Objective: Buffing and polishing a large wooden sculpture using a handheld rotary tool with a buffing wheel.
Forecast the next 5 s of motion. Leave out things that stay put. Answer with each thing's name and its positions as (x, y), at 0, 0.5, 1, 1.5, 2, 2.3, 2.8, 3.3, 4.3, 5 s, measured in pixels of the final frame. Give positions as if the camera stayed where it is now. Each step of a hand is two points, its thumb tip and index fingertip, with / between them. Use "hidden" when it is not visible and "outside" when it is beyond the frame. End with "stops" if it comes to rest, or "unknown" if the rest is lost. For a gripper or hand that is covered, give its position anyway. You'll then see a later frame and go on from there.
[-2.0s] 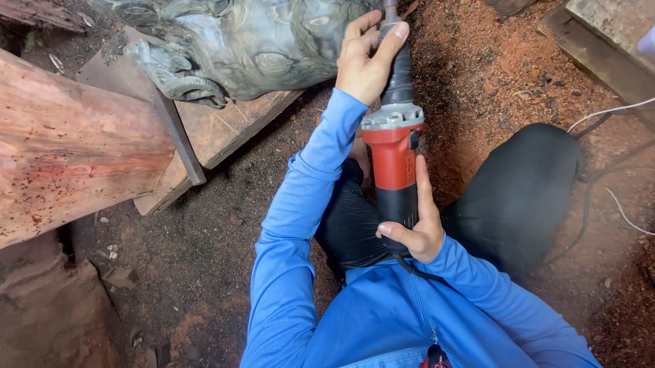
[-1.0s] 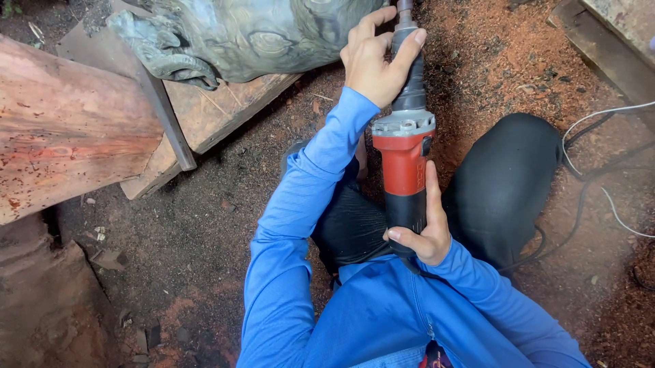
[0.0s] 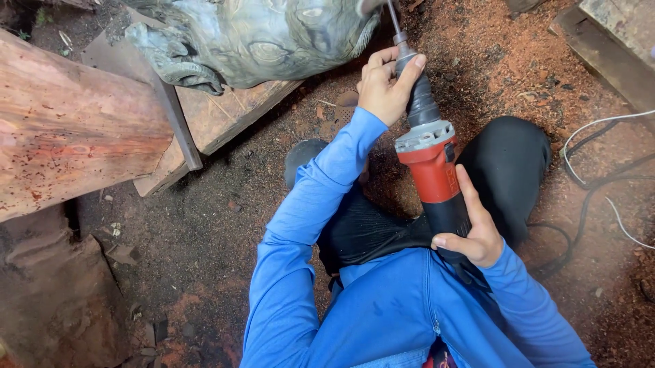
red and black rotary tool with buffing wheel: (427, 148) (434, 145) (433, 147) (432, 148) (431, 152) (424, 153) (408, 159) (363, 132) (352, 116) (400, 97)
left hand: (422, 65)/(414, 69) (428, 65)/(417, 72) (426, 68)/(416, 75) (422, 69)/(415, 72) (415, 75)/(410, 74) (406, 77)/(403, 77) (384, 83)/(380, 74) (341, 45)/(347, 38) (337, 21)/(354, 32) (421, 20)/(410, 42)
right hand: (441, 243)/(456, 169) (451, 239)/(465, 163) (453, 239)/(464, 166) (451, 241)/(463, 167) (453, 243)/(464, 170) (449, 243)/(458, 172) (434, 246)/(443, 175) (376, 225)/(394, 154) (356, 214)/(379, 143) (388, 194)/(426, 122)

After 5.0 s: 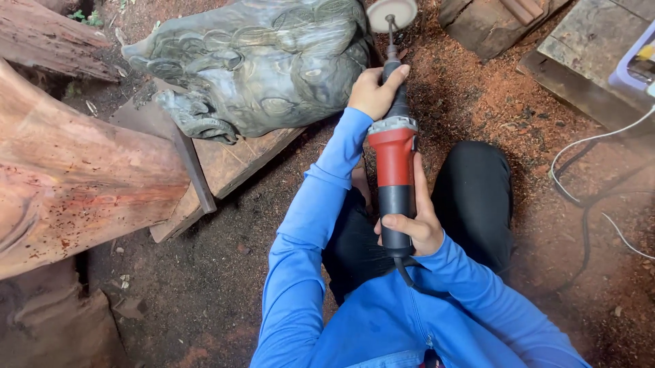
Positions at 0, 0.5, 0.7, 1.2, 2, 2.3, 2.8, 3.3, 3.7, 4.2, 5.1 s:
red and black rotary tool with buffing wheel: (392, 134) (389, 136) (386, 136) (382, 139) (358, 140) (351, 138) (336, 136) (311, 144) (311, 139) (327, 157) (320, 204)
left hand: (404, 70)/(397, 87) (398, 64)/(392, 67) (391, 61)/(388, 59) (392, 61)/(386, 61) (349, 59)/(356, 51) (339, 59)/(349, 52) (319, 58)/(335, 63) (308, 64)/(324, 75) (299, 61)/(315, 69) (296, 94)/(321, 94) (399, 114)/(424, 119)
right hand: (389, 222)/(417, 154) (386, 229)/(413, 154) (383, 229)/(409, 152) (377, 231)/(405, 156) (364, 231)/(383, 153) (358, 230)/(376, 151) (341, 225)/(362, 149) (297, 230)/(332, 164) (307, 229)/(335, 157) (340, 237)/(351, 174) (353, 266)/(336, 234)

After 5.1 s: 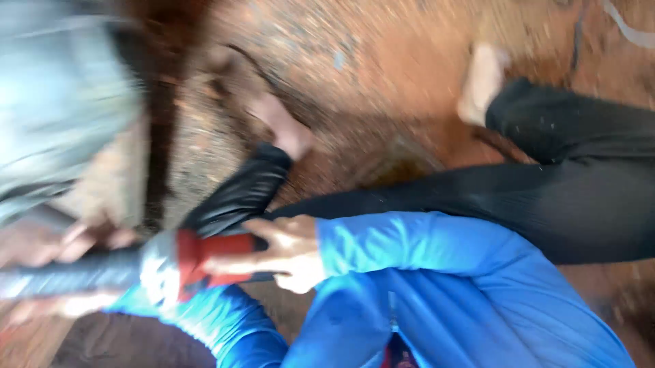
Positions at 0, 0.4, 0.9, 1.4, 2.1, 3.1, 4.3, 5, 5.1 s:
red and black rotary tool with buffing wheel: (176, 266) (165, 173) (110, 252) (147, 209) (162, 209) (143, 191) (178, 199) (194, 185) (191, 187)
left hand: (213, 94)/(253, 80) outside/(92, 69) outside/(25, 171) (20, 158)/(74, 128) (52, 194)/(98, 147) (63, 189)/(102, 146) (97, 195)/(121, 164) (106, 186)/(143, 143) (113, 185)/(143, 143)
right hand: (279, 280)/(230, 274) (261, 259)/(227, 171) (217, 316)/(150, 243) (238, 282)/(157, 210) (254, 272)/(149, 209) (253, 238)/(120, 195) (284, 235)/(172, 184) (288, 222)/(195, 172) (285, 224)/(187, 189)

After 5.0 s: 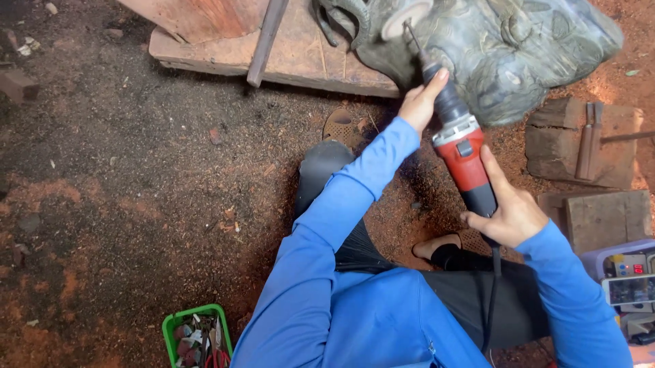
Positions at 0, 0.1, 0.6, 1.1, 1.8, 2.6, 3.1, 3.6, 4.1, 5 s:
red and black rotary tool with buffing wheel: (458, 140) (453, 137) (449, 156) (457, 172) (488, 202) (524, 198) (524, 205) (528, 173) (516, 189) (502, 178)
left hand: (444, 72)/(452, 88) (434, 73)/(443, 84) (428, 96)/(440, 100) (449, 107)/(458, 100) (480, 142)/(492, 137) (501, 135)/(518, 134) (497, 146)/(511, 146) (523, 102)/(525, 112) (492, 127)/(503, 117) (528, 108)/(525, 119)
right hand: (470, 219)/(489, 147) (470, 218)/(482, 145) (472, 230)/(478, 162) (462, 243)/(482, 183) (492, 277)/(513, 220) (545, 284)/(555, 213) (556, 295)/(556, 223) (529, 260)/(560, 189) (542, 275)/(547, 205) (467, 253)/(516, 197)

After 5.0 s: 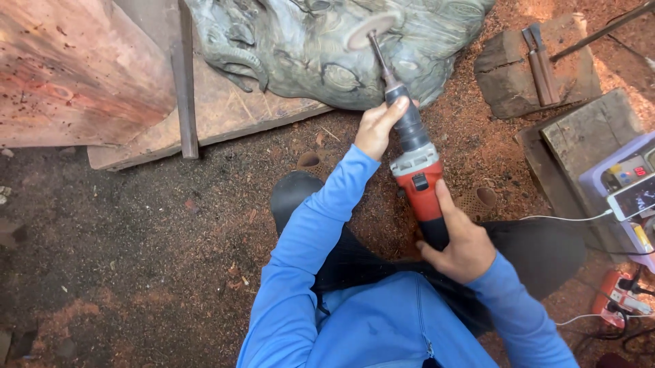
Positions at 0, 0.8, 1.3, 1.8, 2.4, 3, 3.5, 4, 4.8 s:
red and black rotary tool with buffing wheel: (418, 170) (374, 177) (420, 183) (434, 201) (447, 214) (394, 200) (298, 151) (318, 159) (326, 163)
left hand: (407, 101)/(416, 108) (357, 100)/(378, 90) (434, 114)/(441, 112) (444, 133)/(451, 118) (453, 172)/(453, 152) (368, 153)/(377, 154) (249, 107)/(273, 107) (272, 108)/(287, 105) (290, 113)/(305, 117)
right hand: (419, 249)/(439, 182) (371, 257)/(399, 188) (394, 256)/(440, 200) (417, 273)/(454, 218) (433, 278)/(445, 227) (408, 264)/(424, 197) (339, 207)/(314, 149) (354, 217)/(333, 158) (355, 221)/(339, 162)

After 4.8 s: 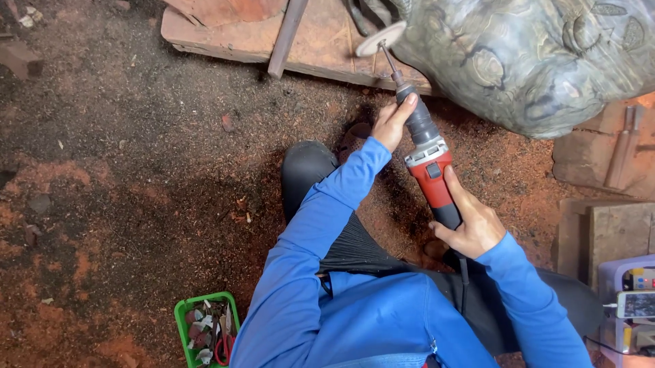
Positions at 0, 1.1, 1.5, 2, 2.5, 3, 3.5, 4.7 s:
red and black rotary tool with buffing wheel: (429, 160) (434, 154) (439, 153) (437, 152) (413, 110) (412, 113) (393, 100) (386, 98)
left hand: (425, 94)/(421, 104) (411, 95)/(406, 107) (408, 98)/(418, 107) (409, 96)/(422, 101) (381, 51)/(401, 60) (383, 52)/(403, 54) (364, 39)/(383, 55) (376, 25)/(389, 45)
right hand: (432, 229)/(449, 167) (448, 225)/(453, 159) (465, 222)/(460, 157) (461, 219)/(458, 156) (438, 184)/(433, 113) (434, 186)/(432, 117) (418, 176)/(412, 102) (386, 176)/(406, 104)

